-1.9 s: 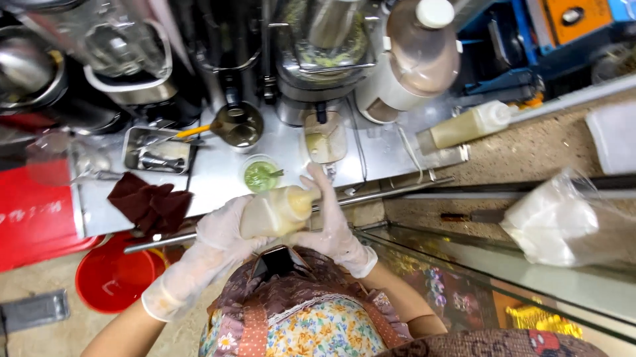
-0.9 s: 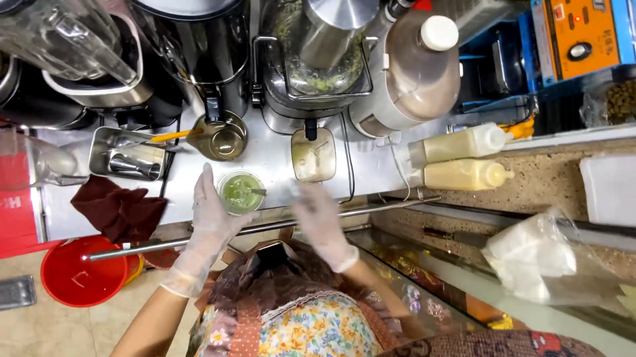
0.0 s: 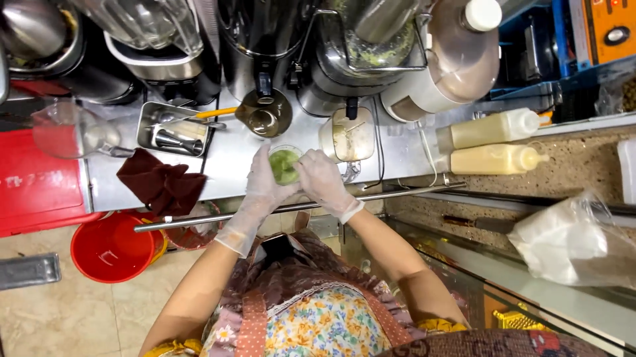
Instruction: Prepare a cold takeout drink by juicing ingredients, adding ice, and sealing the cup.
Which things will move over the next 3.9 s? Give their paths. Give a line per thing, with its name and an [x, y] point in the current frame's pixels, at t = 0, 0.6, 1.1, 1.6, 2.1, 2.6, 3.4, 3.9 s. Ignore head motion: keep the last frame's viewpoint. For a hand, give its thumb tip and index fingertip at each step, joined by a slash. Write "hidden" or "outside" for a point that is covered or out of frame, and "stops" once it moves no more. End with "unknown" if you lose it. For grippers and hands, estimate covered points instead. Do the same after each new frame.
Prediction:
plastic cup of green juice: [284, 165] [284, 165] [283, 165] [286, 166] [294, 168] [304, 170] [334, 183] [363, 185]
metal spoon: [289, 169] [289, 167] [290, 165] [305, 179] [372, 146] [353, 152] [413, 169] [445, 172]
clear juicer pitcher: [350, 136] [350, 136] [350, 136] [350, 136] [350, 136] [350, 136] [398, 150] [424, 151]
left hand: [304, 185]/[266, 140] [302, 187]/[265, 140] [303, 185]/[264, 140] [304, 187]/[268, 141] [347, 161]/[327, 107] [320, 185]/[304, 138] [345, 200]/[315, 137] [370, 199]/[341, 129]
right hand: [295, 165]/[301, 166] [298, 165]/[301, 165] [297, 167]/[302, 167] [326, 194]/[330, 191] [391, 155]/[391, 156] [370, 150]/[373, 142] [390, 196]/[379, 170] [417, 203]/[407, 179]

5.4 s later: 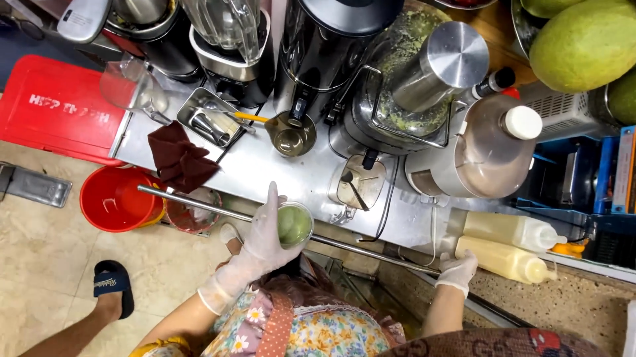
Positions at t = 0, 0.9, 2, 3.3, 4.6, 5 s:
plastic cup of green juice: [292, 224] [162, 237] outside outside outside outside
printed plastic cup of brown tea: hidden outside outside [132, 142] stops
red cooler lid: [62, 107] [62, 107] [62, 107] [68, 106] [4, 28] [4, 28]
clear plastic ice scoop: hidden hidden hidden hidden [95, 130] [71, 143]
left hand: [302, 240]/[267, 185] [187, 244]/[108, 205] outside outside outside outside
right hand: [467, 246]/[468, 253] [212, 207]/[204, 187] [29, 114]/[46, 101] [76, 156]/[83, 149] [94, 123]/[98, 131] [78, 129]/[82, 133]

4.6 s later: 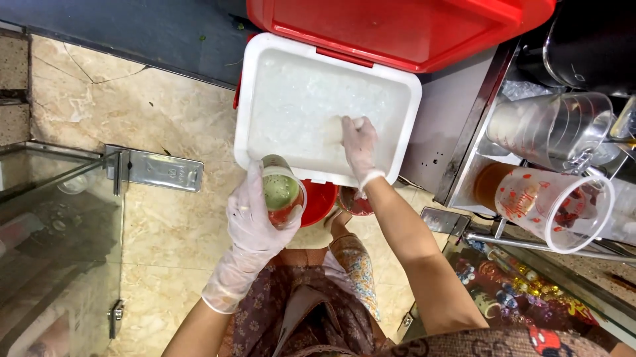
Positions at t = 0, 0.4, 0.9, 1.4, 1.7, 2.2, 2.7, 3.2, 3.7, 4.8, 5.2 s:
plastic cup of green juice: [279, 191] [282, 197] [291, 157] [330, 143] [313, 147] [266, 172] [271, 167] [337, 146] [323, 157] [330, 149] [352, 155]
clear plastic ice scoop: [340, 131] [286, 141] [343, 142] [355, 140] [385, 131] [315, 127] [308, 135] [373, 148] [380, 133] [369, 151] [386, 155]
left hand: [295, 204]/[252, 165] [298, 209]/[248, 171] [311, 168]/[262, 120] [347, 156]/[314, 103] [325, 166]/[286, 114] [286, 182]/[222, 140] [292, 178]/[224, 132] [348, 156]/[318, 107] [333, 171]/[292, 118] [340, 162]/[308, 110] [361, 168]/[330, 108]
right hand: [340, 121]/[342, 131] [295, 122]/[292, 124] [378, 135]/[368, 132] [386, 152]/[389, 154] [399, 145]/[402, 141] [322, 116]/[326, 123] [327, 114]/[321, 119] [422, 141]/[414, 146] [403, 136]/[403, 143] [418, 156]/[411, 160] [437, 165]/[427, 166]

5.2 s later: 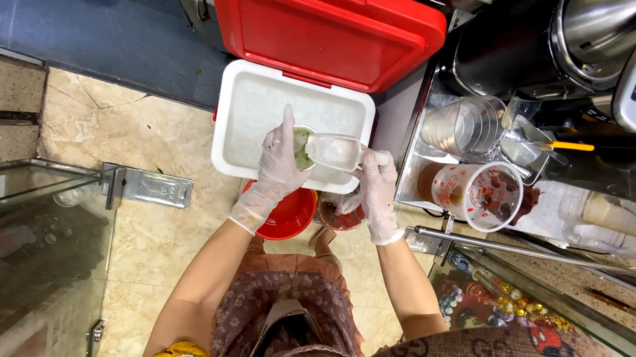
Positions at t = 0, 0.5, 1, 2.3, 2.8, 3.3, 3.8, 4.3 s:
plastic cup of green juice: [301, 148] [276, 151] [243, 274] outside outside outside outside hidden
red cooler lid: [330, 42] [330, 42] [322, 82] hidden hidden hidden hidden hidden
clear plastic ice scoop: [334, 152] [336, 150] [323, 174] hidden hidden hidden hidden hidden
left hand: [312, 162]/[278, 107] [290, 167]/[250, 106] [262, 278]/[212, 241] outside outside outside outside outside
right hand: [371, 156]/[365, 159] [375, 155]/[379, 150] [343, 131]/[388, 89] outside outside outside outside outside

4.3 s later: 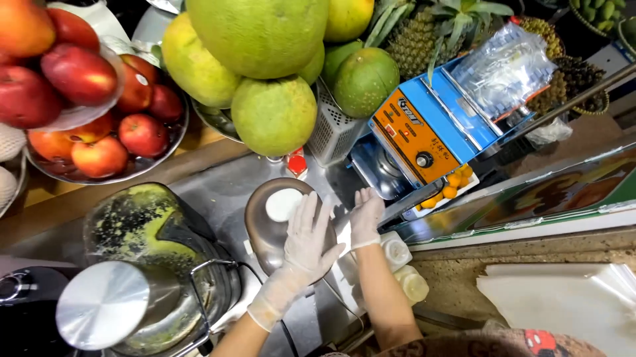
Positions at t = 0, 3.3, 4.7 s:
cup sealer sliding tray: [378, 171] [391, 180] [365, 182]
left hand: [341, 244]/[325, 197] [345, 250]/[347, 217] [374, 204]/[368, 151]

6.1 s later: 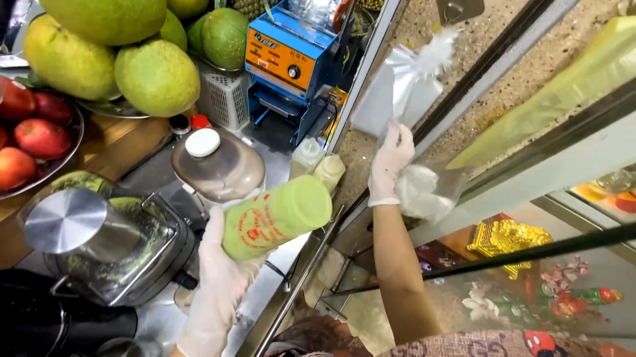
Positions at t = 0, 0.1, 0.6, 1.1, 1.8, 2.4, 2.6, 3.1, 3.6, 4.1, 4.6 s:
plastic cup of green juice: [276, 216] [276, 252] [231, 341] outside outside outside outside outside stops
clear plastic takeout bag: [402, 99] [399, 107] [401, 102] [389, 92] [401, 130] [291, 293] [194, 285] outside outside outside outside
left hand: [210, 209]/[225, 188] [203, 252]/[220, 218] outside/[176, 324] outside outside/[169, 350] [268, 348]/[269, 319] outside/[234, 348] outside outside outside outside
right hand: [398, 125]/[397, 122] [395, 125]/[394, 127] [389, 126]/[384, 129] [373, 115]/[378, 115] [378, 177]/[383, 186] [292, 242]/[280, 239] [267, 238]/[242, 245] outside outside outside outside/[186, 350]

